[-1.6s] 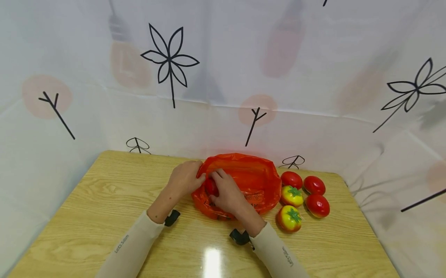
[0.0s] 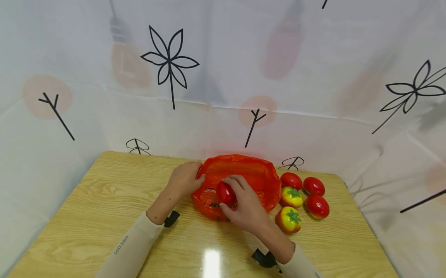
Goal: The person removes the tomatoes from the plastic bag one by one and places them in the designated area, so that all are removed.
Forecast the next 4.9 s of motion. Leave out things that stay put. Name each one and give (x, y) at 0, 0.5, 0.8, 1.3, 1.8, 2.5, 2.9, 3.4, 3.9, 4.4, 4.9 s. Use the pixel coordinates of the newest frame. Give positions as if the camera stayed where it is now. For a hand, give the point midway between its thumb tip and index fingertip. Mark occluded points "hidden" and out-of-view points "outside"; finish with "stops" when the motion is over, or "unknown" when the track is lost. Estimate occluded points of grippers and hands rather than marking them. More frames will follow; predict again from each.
red oval tomato: (226, 194) (234, 196) (239, 198) (250, 200) (260, 202) (274, 204) (283, 206) (293, 208) (304, 211) (307, 213) (311, 211)
right hand: (227, 195) (234, 198) (240, 200) (251, 202) (260, 202) (277, 205) (285, 207) (296, 209) (307, 210) (311, 212) (315, 211)

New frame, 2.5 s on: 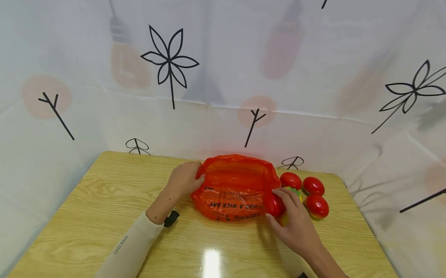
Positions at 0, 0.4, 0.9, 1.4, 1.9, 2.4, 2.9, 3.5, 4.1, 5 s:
red oval tomato: (274, 204) (283, 206) (293, 208) (303, 211) (307, 212) (311, 211) (320, 216) (324, 224) (322, 227) (318, 228)
right hand: (276, 205) (285, 207) (296, 209) (307, 210) (310, 211) (315, 210) (324, 216) (329, 224) (326, 227) (321, 228)

